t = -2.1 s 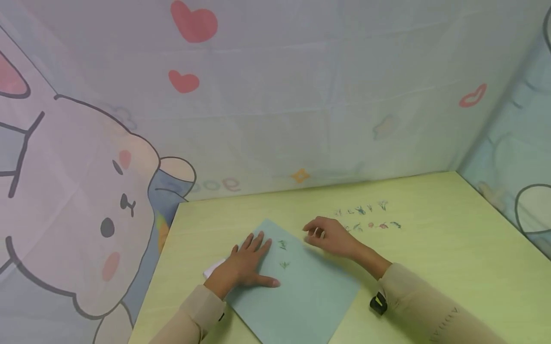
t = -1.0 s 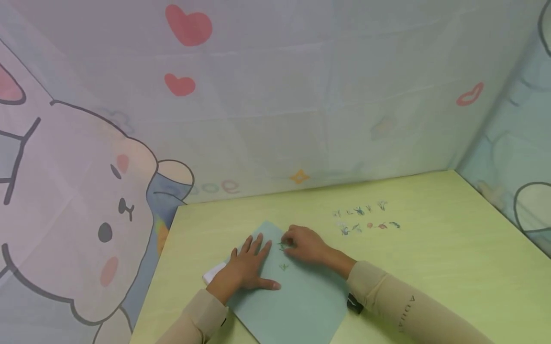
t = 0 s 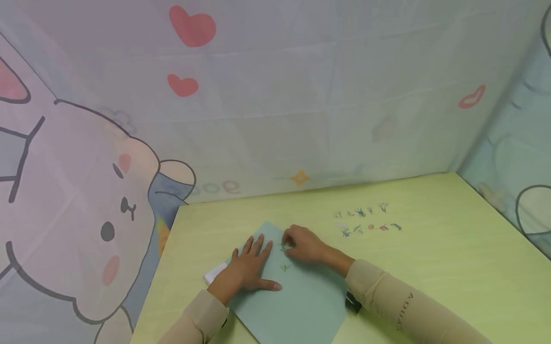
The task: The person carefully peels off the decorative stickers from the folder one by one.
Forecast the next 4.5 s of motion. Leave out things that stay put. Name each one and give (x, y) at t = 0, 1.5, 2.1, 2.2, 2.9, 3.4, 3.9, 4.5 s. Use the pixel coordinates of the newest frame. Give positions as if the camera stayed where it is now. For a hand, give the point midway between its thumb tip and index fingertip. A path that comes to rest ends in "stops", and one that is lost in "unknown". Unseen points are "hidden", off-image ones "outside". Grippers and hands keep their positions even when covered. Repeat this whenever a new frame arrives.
blue-green plant sticker: (282, 247) (285, 247) (299, 245) (301, 246) (324, 236) (343, 240) (348, 251) (349, 248)
right hand: (283, 242) (286, 238) (295, 236) (297, 236) (321, 229) (338, 232) (343, 242) (345, 240)

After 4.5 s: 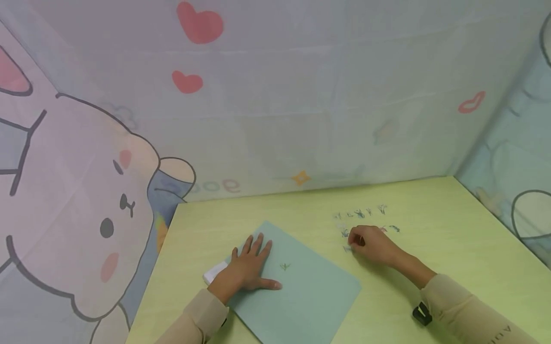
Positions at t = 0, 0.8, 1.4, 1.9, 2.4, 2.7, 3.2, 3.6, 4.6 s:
right hand: (344, 241) (347, 238) (341, 236) (326, 236) (311, 236) (304, 239) (293, 247) (285, 256) (281, 262)

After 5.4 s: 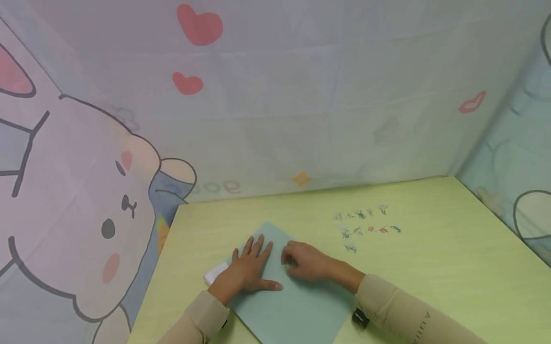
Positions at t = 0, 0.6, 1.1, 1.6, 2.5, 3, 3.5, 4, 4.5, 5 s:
small green sprig sticker: (287, 267) (286, 267) (286, 267) (289, 268) (307, 257) (323, 244) (345, 234) (362, 239) (367, 246) (367, 246)
right hand: (284, 262) (284, 259) (284, 258) (287, 261) (303, 248) (317, 236) (338, 227) (357, 232) (362, 239) (361, 238)

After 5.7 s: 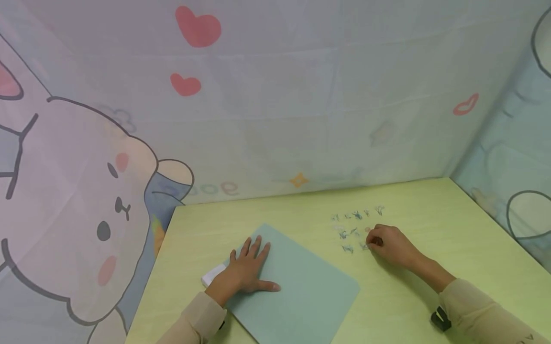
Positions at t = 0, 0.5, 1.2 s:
right hand: (360, 241) (362, 240) (358, 224)

